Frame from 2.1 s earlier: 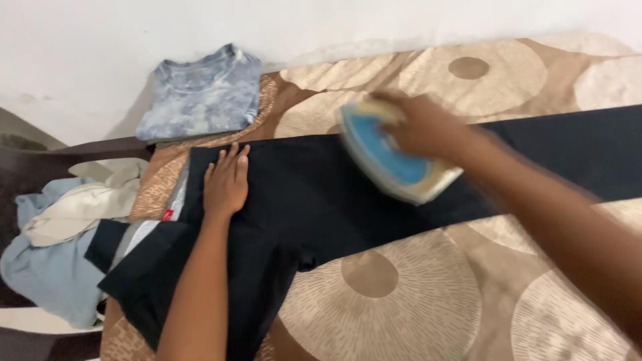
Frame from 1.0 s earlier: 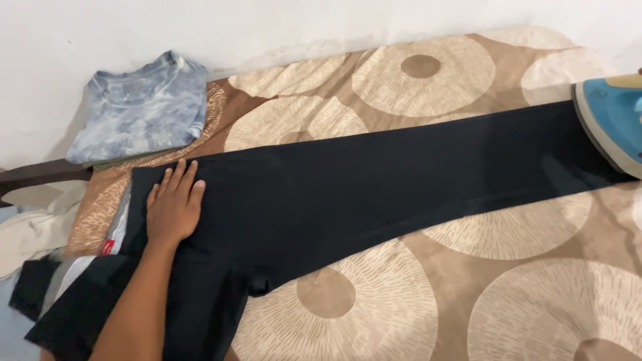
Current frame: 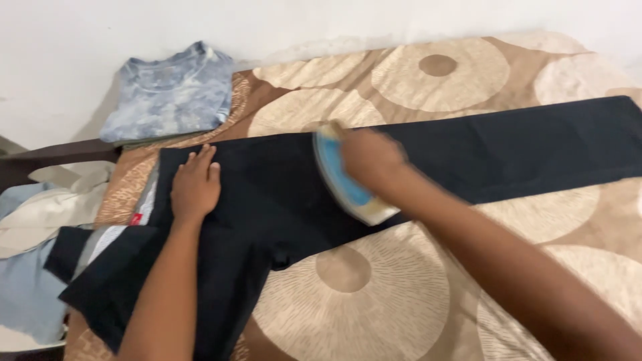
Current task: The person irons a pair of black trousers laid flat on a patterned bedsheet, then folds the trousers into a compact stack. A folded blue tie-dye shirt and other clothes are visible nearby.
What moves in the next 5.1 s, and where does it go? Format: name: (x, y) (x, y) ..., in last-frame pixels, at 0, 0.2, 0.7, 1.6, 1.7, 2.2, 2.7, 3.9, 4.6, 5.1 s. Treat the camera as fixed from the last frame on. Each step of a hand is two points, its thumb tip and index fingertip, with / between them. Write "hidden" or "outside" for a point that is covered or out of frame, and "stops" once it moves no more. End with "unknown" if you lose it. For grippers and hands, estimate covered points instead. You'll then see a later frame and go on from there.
blue and cream clothes iron: (353, 175) (518, 145) (630, 125) (240, 189) (263, 184) (572, 140) (531, 142) (509, 148) (515, 147) (225, 192)
left hand: (216, 165)/(212, 147) (215, 165)/(212, 147) (217, 167)/(212, 149) (187, 153)/(189, 145) (200, 159)/(194, 146) (205, 166)/(199, 152) (207, 165)/(200, 150) (199, 170)/(194, 154) (202, 170)/(193, 154) (181, 165)/(178, 152)
right hand: (356, 153)/(336, 118) (515, 125)/(514, 89) (636, 102)/outside (219, 162)/(217, 135) (244, 157)/(243, 128) (563, 116)/(563, 91) (525, 116)/(527, 90) (499, 122)/(506, 93) (503, 123)/(504, 94) (201, 167)/(199, 142)

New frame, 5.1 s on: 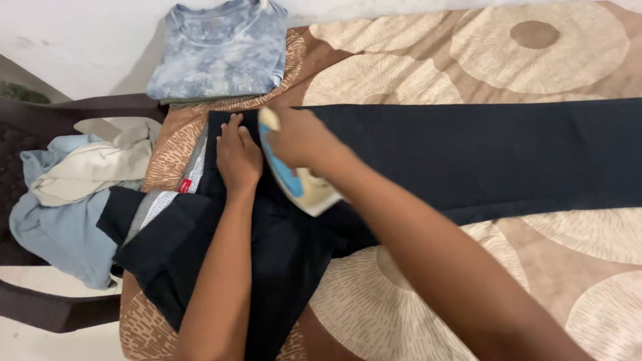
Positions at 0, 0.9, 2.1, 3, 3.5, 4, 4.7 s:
blue and cream clothes iron: (296, 165) outside (289, 162) (331, 197) (353, 178) (429, 221) (381, 158)
left hand: (242, 129)/(239, 115) (255, 139)/(245, 123) (225, 117)/(229, 107) (239, 124)/(236, 111) (262, 133)/(242, 115) stops
right hand: (276, 136)/(272, 108) outside (267, 144)/(249, 116) (303, 180)/(277, 148) (331, 160)/(320, 120) (422, 217)/(397, 169) (364, 133)/(351, 98)

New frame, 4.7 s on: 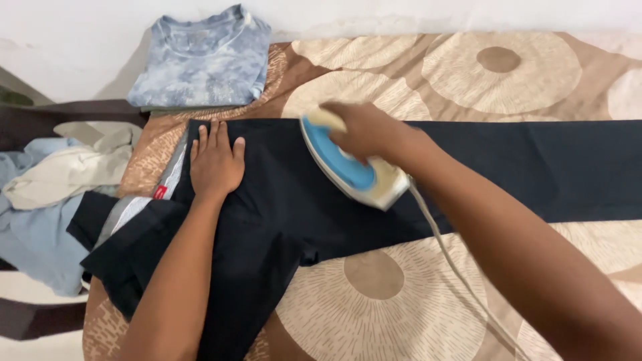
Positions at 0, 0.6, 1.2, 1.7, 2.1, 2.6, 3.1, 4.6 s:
blue and cream clothes iron: (351, 160) (382, 162) (513, 280) (411, 156) (541, 266) (441, 156) (566, 265) (633, 260)
left hand: (239, 140)/(219, 122) (241, 141)/(220, 123) (242, 144)/(223, 126) (239, 140)/(221, 122) (244, 146)/(224, 127) (276, 141)/(261, 122) (479, 187)/(470, 154) (517, 209)/(497, 148)
right hand: (334, 136)/(323, 102) (366, 138)/(360, 104) (505, 269)/(491, 217) (396, 135)/(388, 101) (531, 249)/(521, 204) (430, 130)/(425, 96) (562, 248)/(564, 200) (627, 246)/(632, 195)

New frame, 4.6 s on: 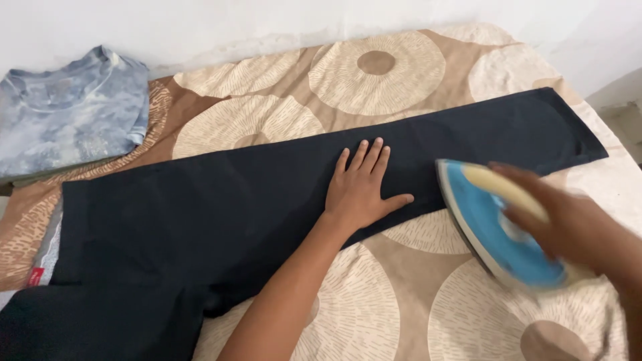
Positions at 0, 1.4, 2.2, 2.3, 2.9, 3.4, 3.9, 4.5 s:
blue and cream clothes iron: (507, 223) (487, 123) (518, 139) (509, 114) (575, 218) (552, 138) (566, 146) (576, 252)
left hand: (411, 199)/(384, 145) (412, 205)/(404, 159) (453, 183)/(442, 139) (453, 182)/(442, 139) (447, 176)/(443, 140) (441, 164)/(442, 136) (445, 167)/(432, 129) (315, 169)/(318, 139)
right hand: (499, 212)/(495, 165) (481, 100)/(488, 69) (510, 113)/(518, 83) (503, 87)/(512, 58) (574, 197)/(584, 159) (549, 117)/(559, 88) (565, 127)/(576, 96) (572, 227)/(572, 186)

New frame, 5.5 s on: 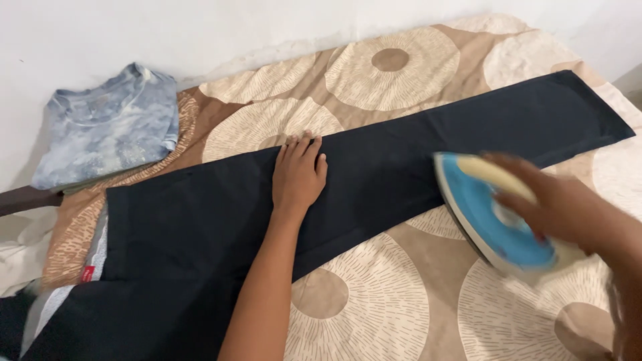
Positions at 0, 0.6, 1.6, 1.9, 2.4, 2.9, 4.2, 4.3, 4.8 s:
blue and cream clothes iron: (502, 214) (492, 247) (445, 258) (359, 145) (391, 279) (304, 203) (293, 251) (264, 209) (305, 302)
left hand: (322, 155)/(318, 136) (272, 198)/(267, 168) (265, 199)/(261, 170) (263, 197)/(258, 169) (263, 197)/(256, 169) (251, 194)/(247, 168) (221, 190)/(215, 169) (211, 187)/(211, 171) (196, 182)/(197, 167)
right hand: (495, 200)/(491, 157) (481, 225)/(478, 178) (437, 247)/(443, 201) (340, 121)/(347, 91) (391, 276)/(391, 229) (277, 179)/(275, 142) (276, 237)/(271, 192) (234, 187)/(231, 153) (307, 297)/(293, 248)

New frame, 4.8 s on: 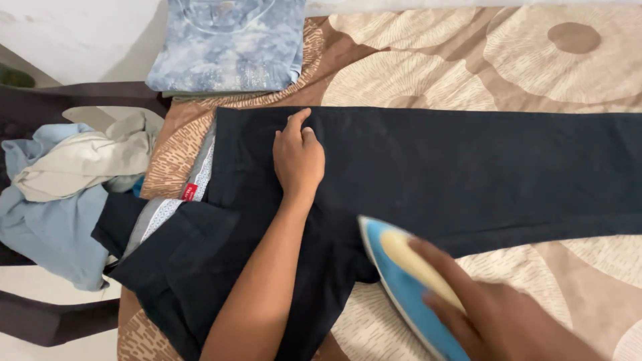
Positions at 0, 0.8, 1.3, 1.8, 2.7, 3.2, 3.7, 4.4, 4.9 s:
blue and cream clothes iron: (416, 293) (481, 299) (445, 134) (542, 284) (607, 233) outside outside outside outside
left hand: (306, 128)/(308, 111) (350, 153)/(350, 125) (379, 162)/(383, 132) (381, 165)/(379, 130) (514, 229)/(512, 184) (556, 222)/(535, 162) (587, 220)/(570, 158) (629, 231)/(610, 143) (639, 235)/(618, 144)
right hand: (423, 289)/(410, 231) (483, 296)/(480, 236) (439, 102)/(445, 67) (546, 267)/(549, 210) (612, 209)/(627, 160) outside outside outside outside

